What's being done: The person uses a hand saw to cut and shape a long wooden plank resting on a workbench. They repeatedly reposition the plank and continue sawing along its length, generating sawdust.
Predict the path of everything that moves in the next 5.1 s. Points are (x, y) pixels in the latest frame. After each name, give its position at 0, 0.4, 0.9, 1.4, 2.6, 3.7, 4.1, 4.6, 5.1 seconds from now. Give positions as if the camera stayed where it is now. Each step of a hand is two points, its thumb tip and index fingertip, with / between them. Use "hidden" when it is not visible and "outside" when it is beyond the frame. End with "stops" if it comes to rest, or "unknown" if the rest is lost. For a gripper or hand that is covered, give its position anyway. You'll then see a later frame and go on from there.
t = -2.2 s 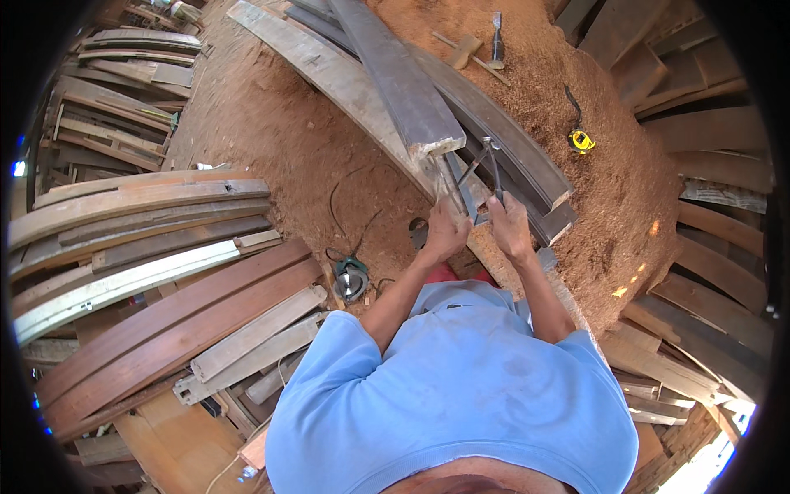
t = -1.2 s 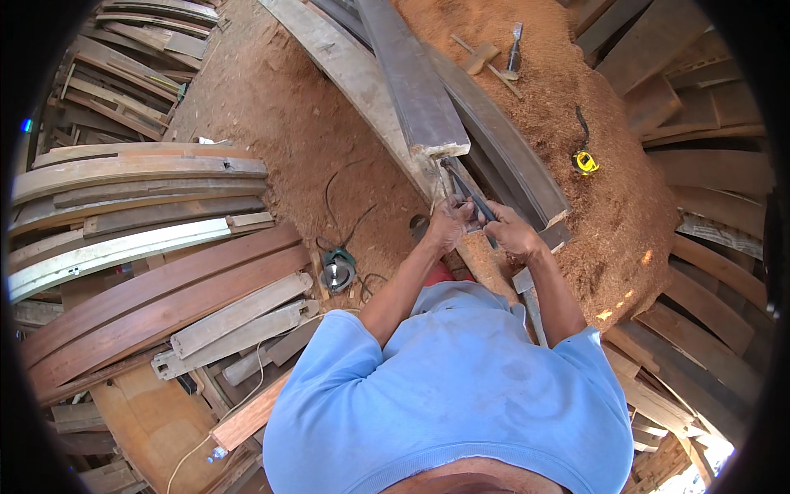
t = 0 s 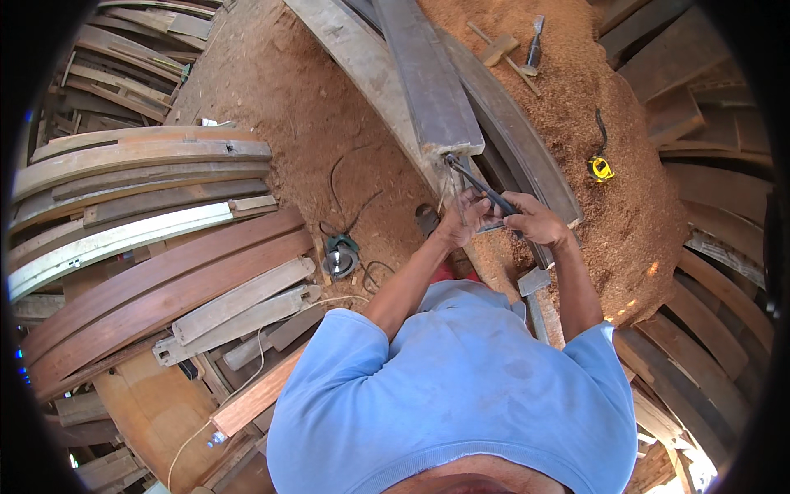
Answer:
black long-handled pincers: (479, 188) (485, 209) (473, 193) (472, 188) (467, 190) (469, 185) (456, 191) stops
long dark gray wooden plank: (427, 74) (427, 74) (427, 74) (427, 74) (443, 72) (463, 102) (461, 100) (459, 112) (463, 107)
left hand: (488, 204)/(493, 197) (491, 225)/(492, 218) (432, 185)/(448, 180) (474, 199)/(476, 188) (431, 107)/(400, 103) (432, 103)/(402, 102) stops
right hand: (506, 226)/(492, 214) (507, 239)/(494, 232) (493, 225)/(489, 221) (499, 222)/(492, 218) (482, 230)/(479, 219) (480, 234)/(477, 227) (457, 244)/(446, 232) (452, 245)/(442, 238) (457, 240)/(449, 232)

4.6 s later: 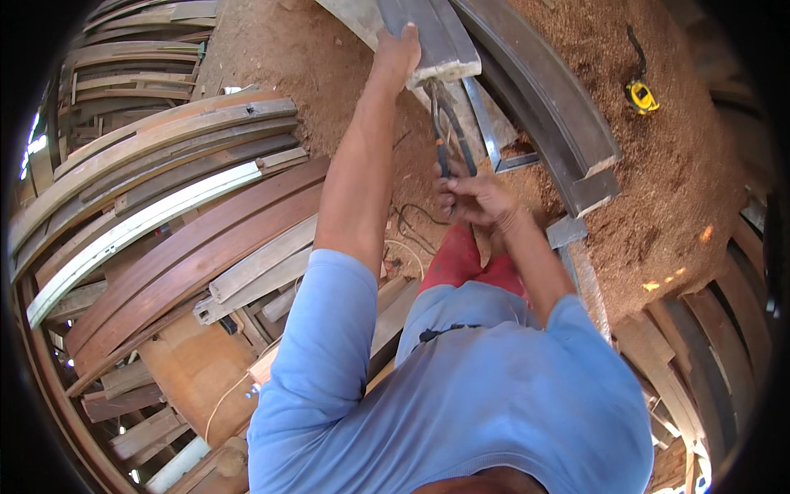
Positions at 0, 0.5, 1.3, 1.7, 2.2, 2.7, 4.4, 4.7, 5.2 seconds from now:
black long-handled pincers: (448, 126) (453, 121) (475, 117) (468, 117) (486, 115) (461, 124) (490, 117) (488, 124) (492, 119)
long dark gray wooden plank: (422, 22) (426, 16) (436, 23) (434, 15) (439, 14) (431, 13) (439, 2) stops
left hand: (414, 24)/(386, 30) (415, 21)/(389, 26) (420, 21)/(393, 27) (419, 22)/(391, 27) (421, 21)/(393, 27) (419, 20)/(391, 27) (434, 19)/(402, 24) (441, 23)/(404, 26) (434, 22)/(402, 24)
right hand: (453, 182)/(442, 174) (458, 176)/(450, 167) (490, 170)/(492, 157) (480, 175)/(475, 163) (495, 173)/(493, 156) (471, 179)/(456, 167) (516, 165)/(512, 154) (512, 175)/(507, 167) (527, 164)/(526, 159)

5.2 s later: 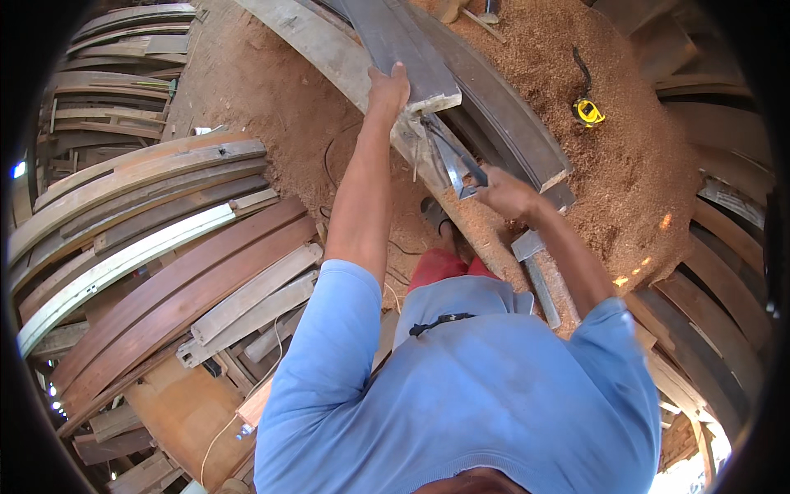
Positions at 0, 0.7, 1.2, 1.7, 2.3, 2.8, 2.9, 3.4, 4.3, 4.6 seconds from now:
black long-handled pincers: (454, 151) (451, 146) (452, 140) (451, 146) (453, 138) (428, 169) (429, 166) (429, 164) (424, 170) (440, 149)
long dark gray wooden plank: (397, 43) (394, 45) (397, 48) (395, 48) (393, 48) (382, 61) (380, 60) (387, 63) stops
long thin bent nail: hidden hidden (421, 145) (430, 154) (417, 162) (406, 169) (404, 170) (407, 167) (410, 175) (417, 152)
left hand: (399, 65)/(369, 67) (394, 71)/(370, 74) (394, 70)/(368, 71) (397, 70)/(368, 73) (395, 71)/(372, 72) (379, 83)/(358, 82) (378, 82)/(359, 80) (380, 78)/(354, 80) stops
right hand: (489, 187)/(487, 183) (476, 187)/(471, 179) (478, 179)/(472, 169) (475, 187)/(467, 176) (492, 177)/(489, 165) (442, 215)/(430, 201) (447, 211)/(436, 198) (445, 210)/(431, 194) (442, 216)/(425, 195) (474, 196)/(460, 176)

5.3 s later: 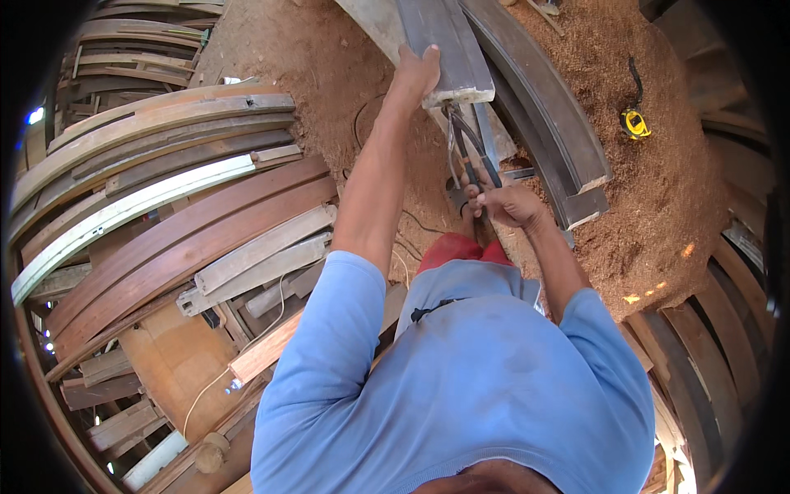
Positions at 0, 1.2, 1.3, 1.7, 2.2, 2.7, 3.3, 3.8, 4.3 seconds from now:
black long-handled pincers: (469, 146) (474, 145) (514, 174) (472, 233) (474, 246) (512, 223) (521, 133) (514, 104) (602, 61)
long dark gray wooden plank: (442, 42) (439, 40) (443, 40) (426, 7) (426, 7) (426, 7) (426, 7) outside outside
long thin bent nail: (451, 148) (449, 148) (507, 191) (448, 225) (436, 229) (437, 126) (403, 109) (408, 76) hidden
left hand: (433, 48)/(403, 48) (431, 48)/(401, 48) (434, 46)/(404, 45) (372, 94)/(392, 105) (441, 227)/(446, 214) (453, 138)/(434, 131) (407, 126)/(413, 131) (419, 81)/(424, 87) (423, 82)/(435, 81)
right hand: (480, 194)/(467, 173) (494, 201)/(484, 177) (536, 205)/(535, 181) (488, 277)/(494, 251) (488, 285)/(480, 263) (506, 262)/(505, 247) (503, 150)/(506, 140) (505, 110)/(501, 102) (572, 96)/(569, 79)

